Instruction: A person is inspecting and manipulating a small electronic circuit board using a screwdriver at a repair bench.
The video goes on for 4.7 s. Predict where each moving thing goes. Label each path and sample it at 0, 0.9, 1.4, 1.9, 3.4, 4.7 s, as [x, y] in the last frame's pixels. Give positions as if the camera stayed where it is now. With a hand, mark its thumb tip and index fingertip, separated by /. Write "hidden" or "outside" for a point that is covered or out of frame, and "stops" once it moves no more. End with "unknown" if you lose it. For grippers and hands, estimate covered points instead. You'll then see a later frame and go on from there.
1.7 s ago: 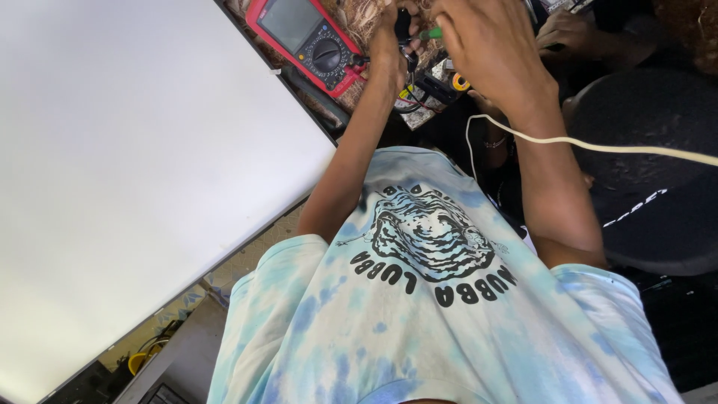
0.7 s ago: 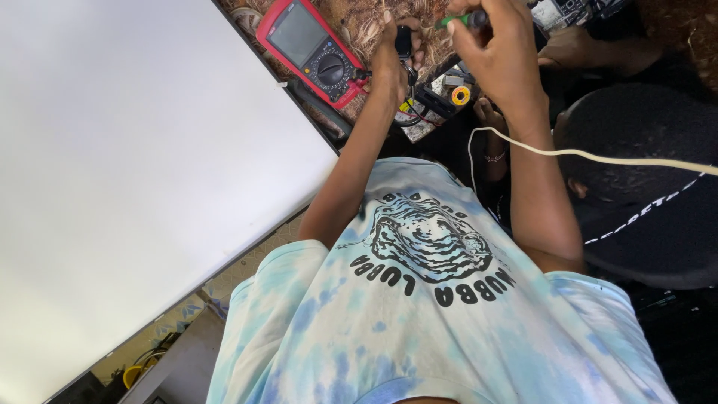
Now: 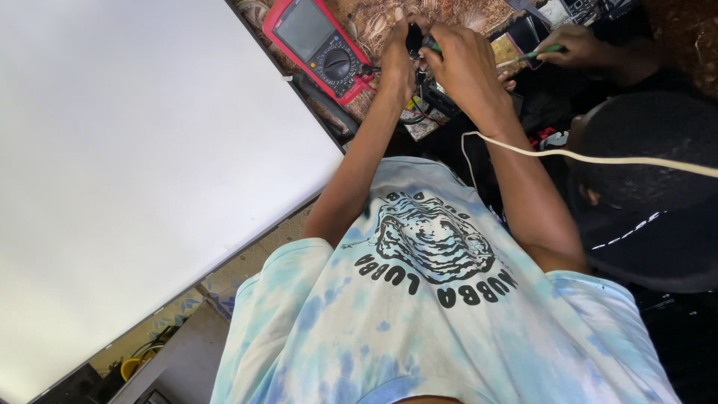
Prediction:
green and black screwdriver: [432, 45] [429, 41] [428, 46] hidden [418, 38] hidden
left hand: [399, 16]/[425, 22] [400, 19]/[423, 20] [403, 21]/[423, 22] [404, 22]/[408, 7] [396, 13]/[409, 23] [406, 33]/[416, 29]
right hand: [425, 52]/[430, 39] [424, 50]/[417, 26] [433, 55]/[414, 37] unknown

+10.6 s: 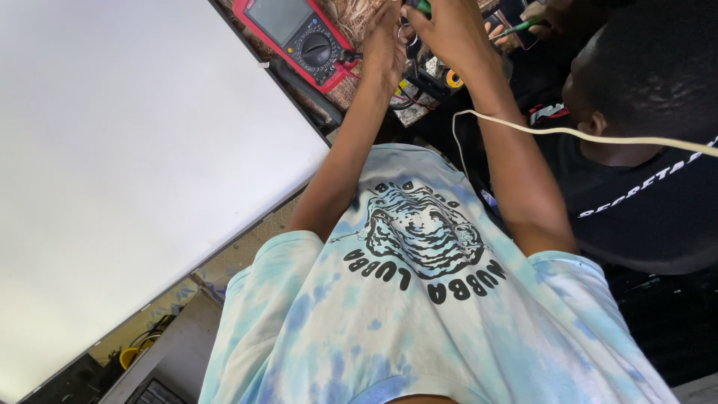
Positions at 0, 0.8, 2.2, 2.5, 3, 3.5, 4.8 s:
green and black screwdriver: [423, 7] [425, 14] [421, 10] [425, 11] [427, 8] [452, 11] [457, 18]
key fob shell with key ring: [404, 13] [406, 12] [406, 7] [406, 8] [403, 8] [405, 3] outside
black key fob cover: [409, 7] [411, 9] [411, 3] [410, 5] [413, 2] outside outside
left hand: [396, 3]/outside [402, 0]/outside [400, 1]/outside outside outside outside outside
right hand: [407, 12]/outside [422, 22]/[420, 11] [419, 14]/[429, 14] [425, 15]/[419, 10] [424, 14]/[418, 5] [432, 3]/[434, 8] [439, 4]/[440, 9]

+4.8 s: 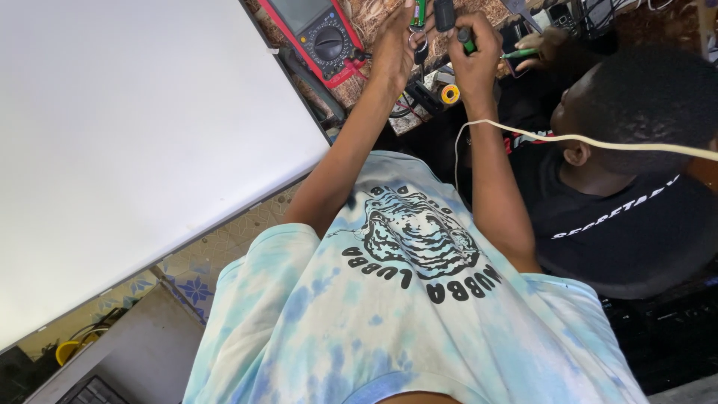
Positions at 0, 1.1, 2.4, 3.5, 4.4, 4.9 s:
left hand: [412, 7]/outside [415, 17]/[418, 10] [414, 17]/[415, 9] [422, 16]/[426, 4] stops

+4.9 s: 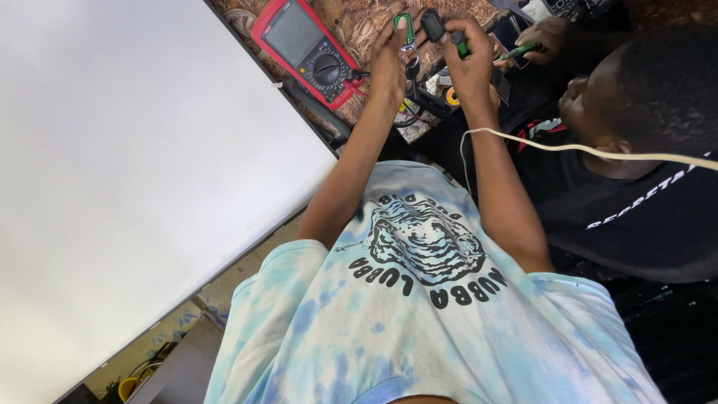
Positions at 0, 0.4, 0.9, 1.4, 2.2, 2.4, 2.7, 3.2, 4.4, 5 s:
green and black screwdriver: [461, 46] [473, 44] [481, 62] [543, 146] [550, 177] [547, 180] [580, 147] [447, 64] [458, 161] [476, 183]
key fob shell with key ring: [405, 33] [404, 33] [414, 44] [444, 98] [445, 131] [443, 134] [433, 130] [404, 144] [417, 143] [415, 151]
black key fob cover: [432, 26] [434, 25] [452, 36] [512, 108] [512, 155] [506, 159] [549, 119] [412, 64] [404, 48] [404, 48]
small green circuit board with battery: [405, 29] [404, 29] [415, 40] [444, 96] [443, 130] [442, 133] [432, 128] [404, 141] [422, 163] [434, 172]
left hand: [404, 24]/[410, 13] [405, 24]/[407, 12] [412, 34]/[428, 23] [417, 84]/[464, 63] [420, 129]/[468, 91] [418, 131]/[467, 91] [416, 126]/[457, 89] [398, 138]/[419, 107] [406, 138]/[432, 119] [400, 142]/[433, 124]
right hand: [445, 33]/[443, 32] [453, 30]/[440, 31] [460, 50]/[466, 57] [523, 123]/[521, 122] [521, 162]/[524, 152] [518, 166]/[519, 156] [555, 123]/[553, 135] [424, 61]/[428, 67] [425, 166]/[435, 154] [442, 167]/[441, 162]

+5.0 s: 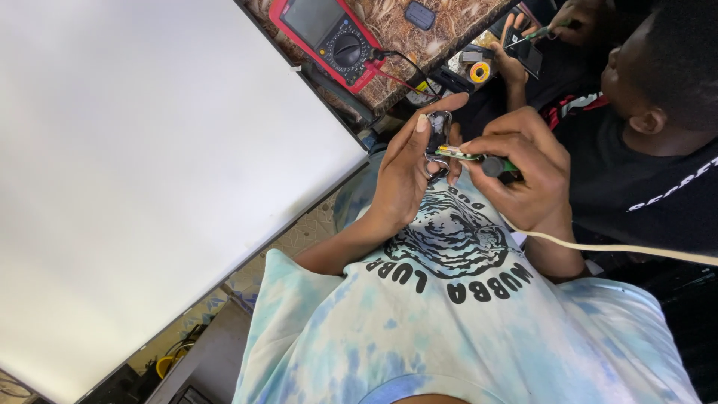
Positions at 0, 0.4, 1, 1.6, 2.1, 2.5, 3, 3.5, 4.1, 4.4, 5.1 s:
green and black screwdriver: [505, 166] [519, 193] [543, 190] [521, 177] [517, 187] [518, 184] [518, 181] [532, 175] [534, 182] [535, 184] [504, 245]
key fob shell with key ring: [436, 130] [426, 189] [419, 162] [429, 166] [426, 171] [423, 168] [424, 164] [418, 166] [409, 188] [409, 187] [409, 182]
small green circuit board with battery: [458, 154] [478, 162] [478, 163] [479, 160] [475, 167] [471, 164] [472, 161] [483, 157] [483, 169] [484, 170] [475, 198]
left hand: [420, 120]/[458, 100] [443, 142]/[470, 152] [452, 148]/[460, 163] [470, 158]/[478, 151] [471, 165]/[473, 162] [465, 165]/[470, 163] [466, 160]/[469, 159] [466, 163]/[466, 132] [465, 176]/[459, 156] [462, 176]/[456, 158] [454, 190]/[459, 179]
right hand: [467, 148]/[465, 143] [485, 169]/[479, 175] [505, 172]/[512, 154] [490, 168]/[477, 174] [482, 177]/[472, 179] [482, 174]/[473, 179] [483, 171]/[475, 177] [492, 167]/[483, 178] [489, 178]/[479, 188] [490, 178]/[481, 187] [479, 207]/[484, 203]

